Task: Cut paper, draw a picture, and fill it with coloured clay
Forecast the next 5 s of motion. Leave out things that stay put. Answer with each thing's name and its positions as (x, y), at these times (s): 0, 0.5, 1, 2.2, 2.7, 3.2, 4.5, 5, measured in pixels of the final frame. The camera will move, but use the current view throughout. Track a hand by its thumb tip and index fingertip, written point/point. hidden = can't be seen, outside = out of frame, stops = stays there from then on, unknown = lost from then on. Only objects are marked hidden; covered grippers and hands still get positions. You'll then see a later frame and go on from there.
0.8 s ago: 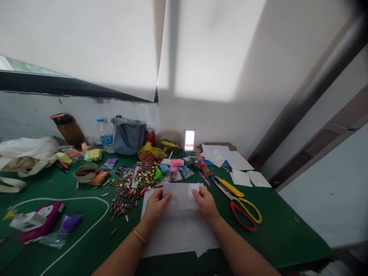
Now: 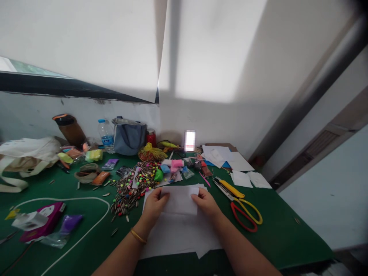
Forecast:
small white paper piece: (180, 200) (182, 205) (184, 194) (187, 195) (188, 192) (189, 190) (177, 195) (186, 199)
left hand: (170, 194)/(170, 191) (175, 195)/(175, 190) (178, 196)/(176, 197) (180, 197)/(179, 201) (176, 198)/(178, 198) (175, 197)/(177, 200) (164, 199)/(165, 206) (159, 190)/(162, 190)
right hand: (192, 195)/(192, 195) (189, 200)/(189, 203) (190, 192)/(189, 194) (192, 194)/(191, 197) (195, 193)/(195, 197) (195, 193)/(193, 194) (202, 195)/(197, 193) (200, 198)/(195, 201)

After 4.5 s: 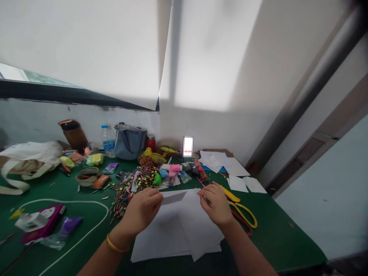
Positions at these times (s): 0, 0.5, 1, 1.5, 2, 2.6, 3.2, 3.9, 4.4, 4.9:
small white paper piece: (175, 197) (184, 201) (170, 192) (169, 191) (164, 184) (155, 181) (162, 184) (158, 184) (166, 188) (167, 188)
scissors with red and yellow handles: (237, 212) (237, 212) (237, 212) (231, 206) (217, 206) (192, 219) (193, 218) (194, 216) (196, 217) (197, 215)
left hand: (163, 200)/(163, 207) (159, 192)/(161, 191) (173, 195)/(172, 192) (171, 193)/(170, 189) (165, 188)/(163, 181) (157, 184)/(154, 178) (163, 188)/(163, 183) (160, 189)/(159, 183) (169, 192)/(169, 187) (169, 192)/(170, 187)
right hand: (199, 196)/(194, 195) (197, 200)/(192, 202) (207, 203)/(201, 200) (244, 220)/(235, 204) (218, 224)/(211, 205) (198, 222)/(185, 224) (202, 216)/(184, 221) (206, 209)/(187, 221) (212, 208)/(189, 222) (212, 208)/(191, 220)

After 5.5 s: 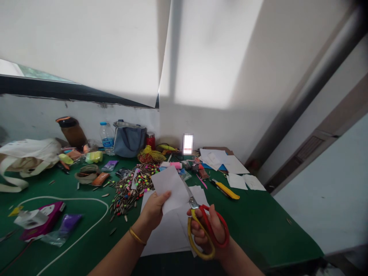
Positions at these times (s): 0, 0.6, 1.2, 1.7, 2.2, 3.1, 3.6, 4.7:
small white paper piece: (171, 189) (175, 194) (177, 194) (175, 195) (169, 190) (160, 182) (157, 181) (175, 196)
scissors with red and yellow handles: (197, 209) (199, 210) (199, 211) (199, 212) (201, 212) (199, 220) (199, 222) (199, 211)
left hand: (172, 192)/(173, 186) (176, 196)/(177, 193) (177, 196)/(180, 194) (175, 198)/(178, 194) (171, 194)/(170, 192) (161, 184)/(160, 181) (157, 182)/(156, 179) (174, 198)/(177, 194)
right hand: (210, 202)/(190, 213) (210, 203)/(194, 214) (214, 205)/(198, 218) (203, 208)/(197, 221) (209, 209)/(194, 212) (210, 217)/(195, 223) (211, 218)/(195, 227) (211, 205)/(195, 219)

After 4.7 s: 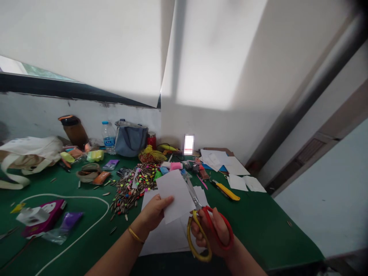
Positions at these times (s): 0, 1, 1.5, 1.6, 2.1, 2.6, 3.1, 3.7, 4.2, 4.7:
small white paper piece: (175, 195) (177, 203) (175, 204) (171, 202) (165, 200) (158, 197) (150, 194) (155, 195) stops
scissors with red and yellow handles: (201, 211) (201, 211) (207, 205) (212, 203) (224, 204) (238, 210) stops
large white paper sheet: (190, 219) (190, 219) (190, 219) (190, 219) (190, 219) (186, 215) (182, 213) stops
left hand: (174, 198)/(178, 194) (174, 195)/(176, 193) (172, 196)/(173, 193) (169, 195)/(170, 194) (161, 195)/(161, 193) (156, 194)/(159, 191) (146, 191)/(148, 187) (150, 191)/(151, 188) stops
right hand: (212, 205)/(195, 219) (212, 203)/(200, 216) (211, 201)/(201, 205) (211, 203)/(208, 202) (221, 213)/(217, 200) (191, 242)/(179, 223) (194, 234)/(178, 227) (200, 198)/(203, 184) (205, 202)/(204, 206) (202, 197)/(200, 192)

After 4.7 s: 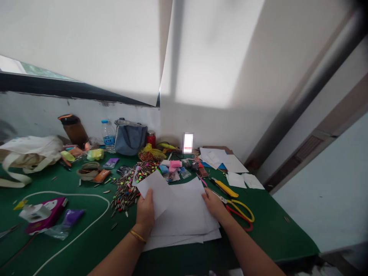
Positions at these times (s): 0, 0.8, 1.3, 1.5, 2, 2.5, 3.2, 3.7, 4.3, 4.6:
small white paper piece: (156, 193) (169, 198) (172, 195) (174, 193) (171, 193) (182, 201) (182, 201) (182, 201) (182, 201) (178, 201)
large white paper sheet: (180, 209) (182, 212) (180, 217) stops
black pen: hidden hidden hidden hidden hidden hidden (215, 184) (212, 180) (193, 198) (191, 201)
left hand: (151, 190)/(152, 187) (163, 193)/(164, 190) (168, 191)/(167, 187) (158, 187)/(162, 186) (151, 184)/(153, 179) (169, 199)/(172, 192) (175, 221)/(181, 210) (176, 220)/(183, 205) (169, 211)/(172, 194) (172, 222)/(178, 199)
right hand: (201, 194)/(199, 190) (205, 194)/(203, 186) (185, 198)/(184, 194) (192, 192)/(192, 196) (189, 191)/(186, 184) (197, 198)/(193, 187) (221, 186)/(221, 187) (213, 179)/(211, 172) (189, 198)/(186, 190) (188, 207)/(185, 194)

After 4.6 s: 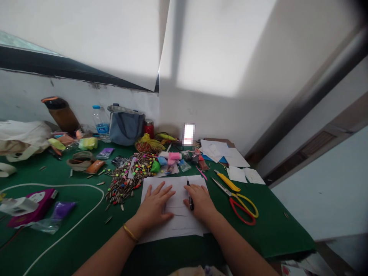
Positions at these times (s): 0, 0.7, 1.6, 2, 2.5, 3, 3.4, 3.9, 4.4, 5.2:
left hand: (169, 216)/(176, 193) (170, 201)/(174, 196) (168, 205)/(169, 186) unknown
right hand: (186, 202)/(184, 188) (190, 199)/(186, 188) (178, 196)/(175, 196) (177, 197)/(174, 196) (180, 194)/(177, 195) (180, 194)/(177, 195) (177, 197)/(173, 197) (181, 195)/(178, 197) (185, 190)/(182, 192) (183, 190)/(181, 191)

